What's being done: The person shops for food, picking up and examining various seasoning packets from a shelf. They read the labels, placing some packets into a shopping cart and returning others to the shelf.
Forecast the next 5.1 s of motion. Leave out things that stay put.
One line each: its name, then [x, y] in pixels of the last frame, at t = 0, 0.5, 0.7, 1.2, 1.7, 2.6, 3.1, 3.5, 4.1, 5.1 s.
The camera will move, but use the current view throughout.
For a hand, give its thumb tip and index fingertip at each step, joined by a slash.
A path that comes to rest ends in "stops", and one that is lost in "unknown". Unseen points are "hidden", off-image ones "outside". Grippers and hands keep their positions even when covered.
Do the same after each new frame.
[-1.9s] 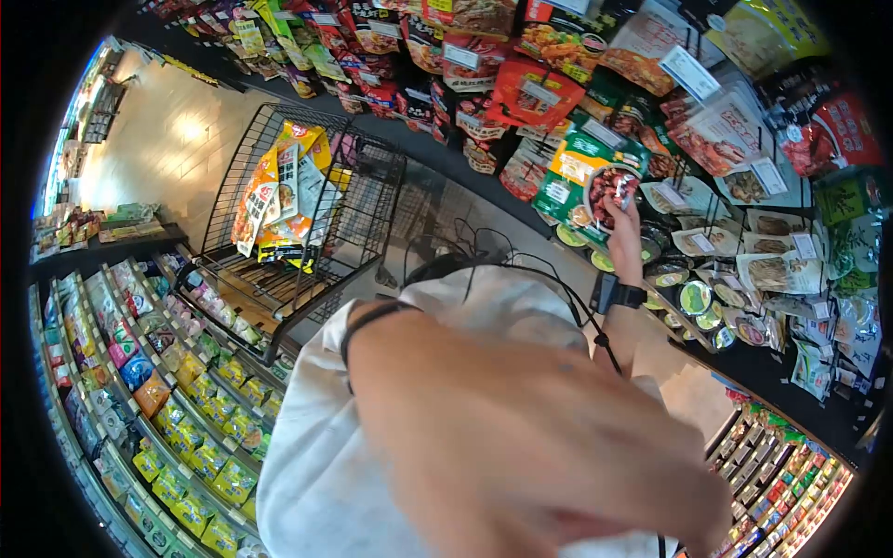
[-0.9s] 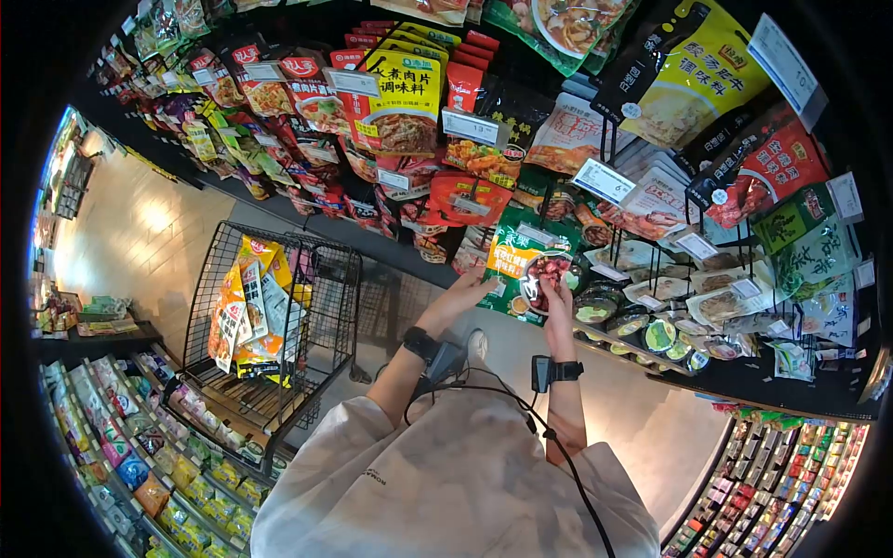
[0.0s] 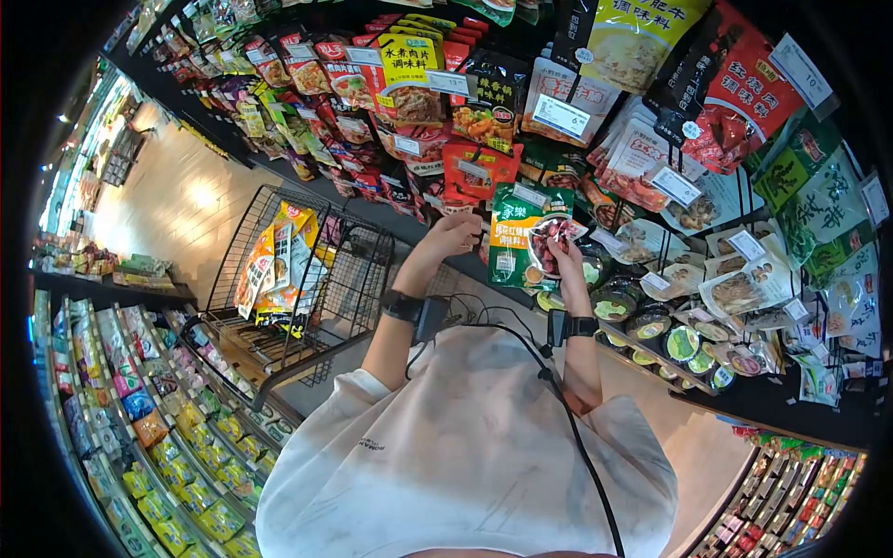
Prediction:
green seasoning packet with red braised pork picture: [532, 237] [540, 230] [539, 228] [546, 209] [546, 185] stops
left hand: [473, 223]/[480, 218] [504, 250]/[494, 245] [509, 250]/[495, 244] [462, 243]/[459, 233] [318, 301]/[319, 287] [231, 395]/[231, 402] [218, 407]/[224, 411] [231, 430]/[241, 439] [215, 420]/[223, 426] [176, 421]/[179, 414]
right hand: [552, 237]/[549, 239] [556, 235]/[552, 231] [552, 231]/[549, 227] [557, 210]/[560, 206] [555, 193]/[558, 190] [279, 325]/[279, 327] [288, 336]/[288, 337] [297, 339]/[299, 336] [300, 337]/[301, 334] [215, 329]/[219, 326]

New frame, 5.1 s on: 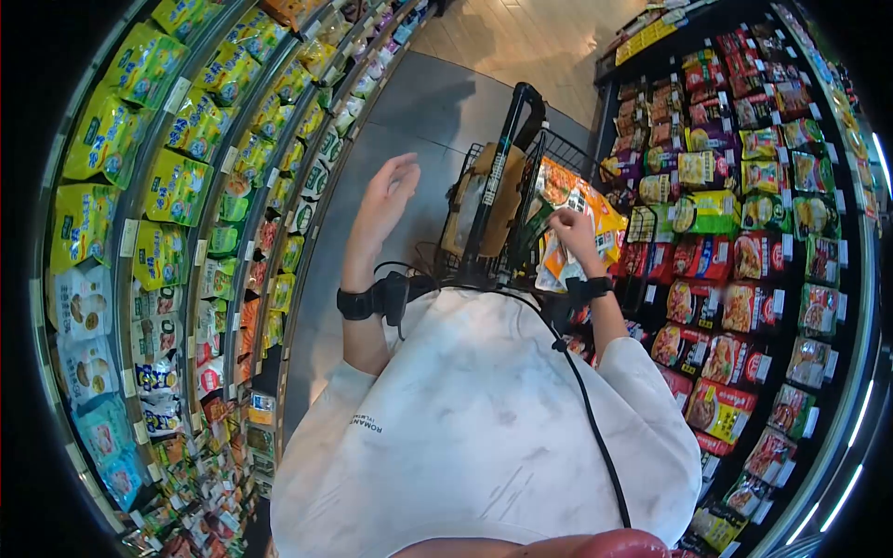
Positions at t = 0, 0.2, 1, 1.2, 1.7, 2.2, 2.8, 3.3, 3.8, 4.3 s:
green seasoning packet with orange band and sweet-and-sour ribs picture: [532, 237] [560, 197] [676, 332] [685, 373] [674, 440] [579, 469] [593, 542] outside [588, 536] [601, 516]
left hand: [416, 171]/[417, 157] [449, 184]/[454, 172] [648, 303]/[644, 291] [667, 338]/[661, 330] [661, 397]/[676, 360] [563, 445]/[560, 431] [606, 524]/[597, 518] [599, 547]/[590, 545] [610, 527]/[612, 511] [620, 495]/[619, 484]
right hand: [553, 219]/[552, 220] [582, 205]/[577, 202] [691, 350]/[701, 336] [679, 385]/[690, 373] [655, 442]/[660, 433] [587, 472]/[602, 465] [564, 542]/[575, 534] outside/[565, 553] [572, 529]/[572, 522] [587, 517]/[589, 515]

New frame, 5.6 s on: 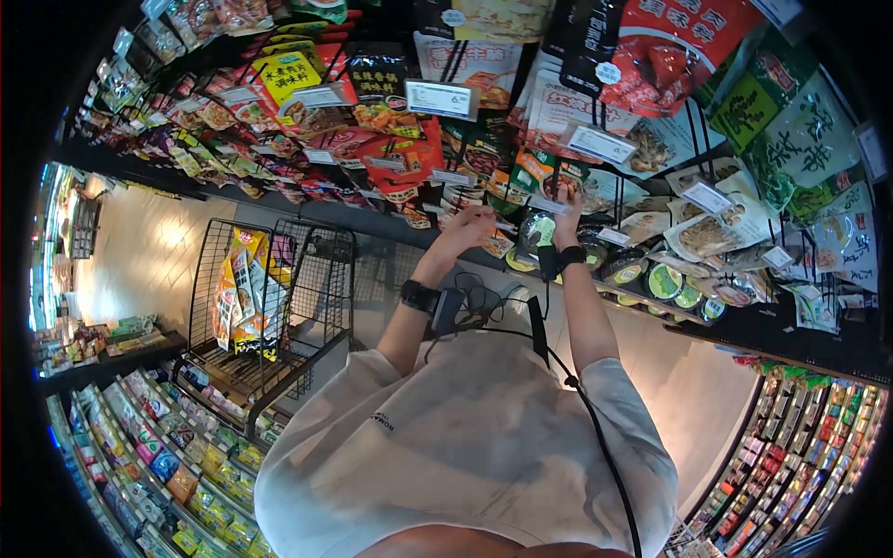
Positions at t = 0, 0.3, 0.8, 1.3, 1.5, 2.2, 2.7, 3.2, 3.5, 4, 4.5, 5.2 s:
green seasoning packet with orange band and sweet-and-sour ribs picture: [548, 183] [536, 165] stops
orange and white spicy hot pot seasoning packet: [256, 302] [256, 302] [256, 302] [256, 302] [256, 302] [256, 302] [256, 302] [256, 302] [266, 297] [221, 302] [163, 375] [170, 427]
left hand: [487, 217]/[491, 209] [448, 224]/[456, 217] [388, 241]/[398, 233] [355, 264]/[364, 253] [331, 316]/[337, 303] [256, 453]/[254, 443] [227, 458]/[228, 451] [188, 428]/[193, 425] [182, 414]/[188, 412] [167, 394]/[172, 388] [182, 404]/[185, 393] [200, 400]/[202, 383]
right hand: [563, 190]/[568, 187] [505, 196]/[514, 186] [490, 164]/[495, 165] [499, 151]/[505, 155] [499, 146]/[503, 150] [354, 247]/[351, 248] [240, 314]/[239, 312] [266, 265]/[272, 263] [272, 273]/[278, 266] [237, 276]/[238, 268] [183, 328]/[186, 313] [196, 366]/[198, 346]

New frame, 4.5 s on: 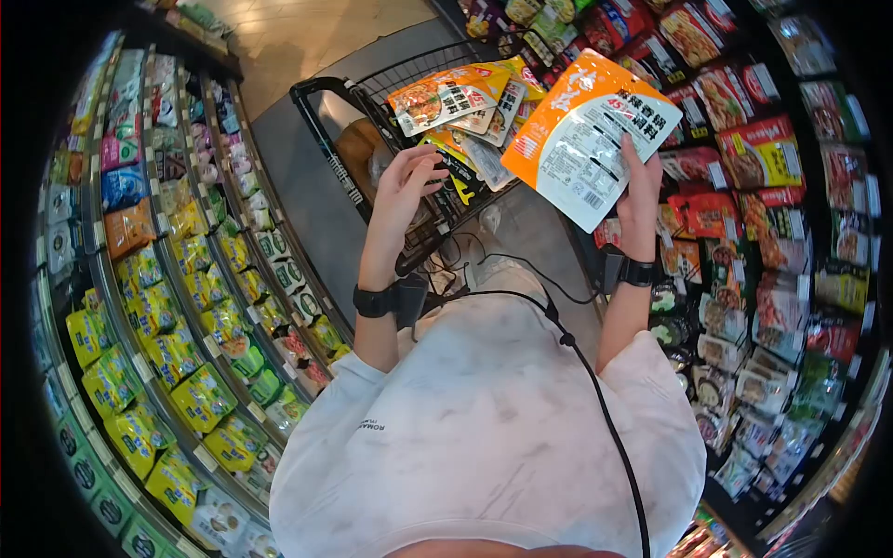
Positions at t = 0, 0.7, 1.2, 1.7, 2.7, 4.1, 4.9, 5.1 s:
orange and white spicy hot pot seasoning packet: [592, 139] [704, 266] [731, 312] [740, 327] [696, 326] [664, 290] stops
left hand: [428, 158]/[437, 148] [603, 235]/[601, 214] [678, 291]/[674, 269] [693, 344]/[717, 303] [703, 316]/[696, 313] [651, 278]/[647, 280] stops
right hand: [626, 137]/[626, 126] [721, 256]/[718, 236] [735, 302]/[733, 287] [727, 320]/[727, 305] [691, 330]/[685, 322] [667, 299]/[668, 296] stops

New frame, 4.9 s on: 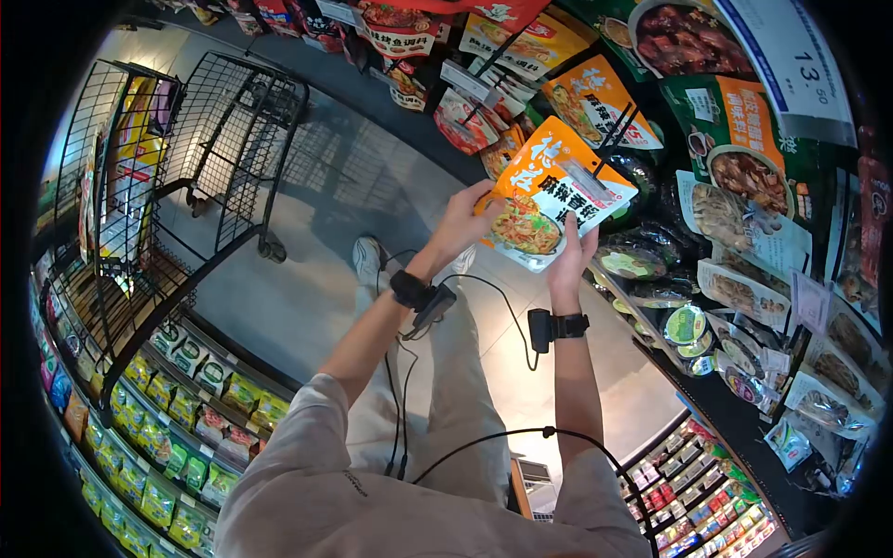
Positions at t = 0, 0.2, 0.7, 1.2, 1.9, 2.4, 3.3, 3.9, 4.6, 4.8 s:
orange and white spicy hot pot seasoning packet: [553, 193] [550, 194] [554, 193] [555, 185] [597, 103] [597, 103] [597, 103] [597, 103] hidden hidden
left hand: [502, 202]/[503, 195] [501, 203]/[500, 193] [505, 203]/[499, 185] [506, 198]/[498, 177] [419, 287]/[425, 245] [151, 429]/[146, 401] [220, 442]/[215, 412] unknown
right hand: [572, 216]/[581, 204] [567, 214]/[577, 202] [568, 213]/[578, 200] [570, 206]/[579, 195] [618, 132]/[618, 130] [562, 193]/[565, 176] [593, 142]/[629, 126] [384, 243]/[375, 241] unknown

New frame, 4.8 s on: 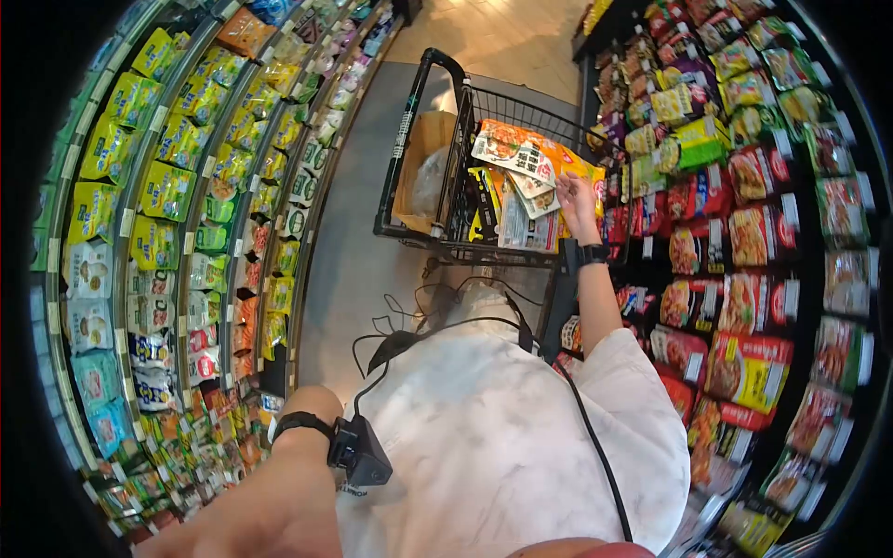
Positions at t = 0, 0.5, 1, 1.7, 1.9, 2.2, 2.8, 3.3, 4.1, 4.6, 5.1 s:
right hand: [572, 180]/[567, 174] [536, 180]/[526, 180] [555, 194]/[553, 196] [505, 202]/[502, 209] [495, 206]/[505, 209] [492, 216]/[502, 217] [484, 217]/[505, 216] [481, 217]/[503, 220] [485, 226]/[506, 224] [502, 216]/[506, 219] [549, 198]/[541, 201]

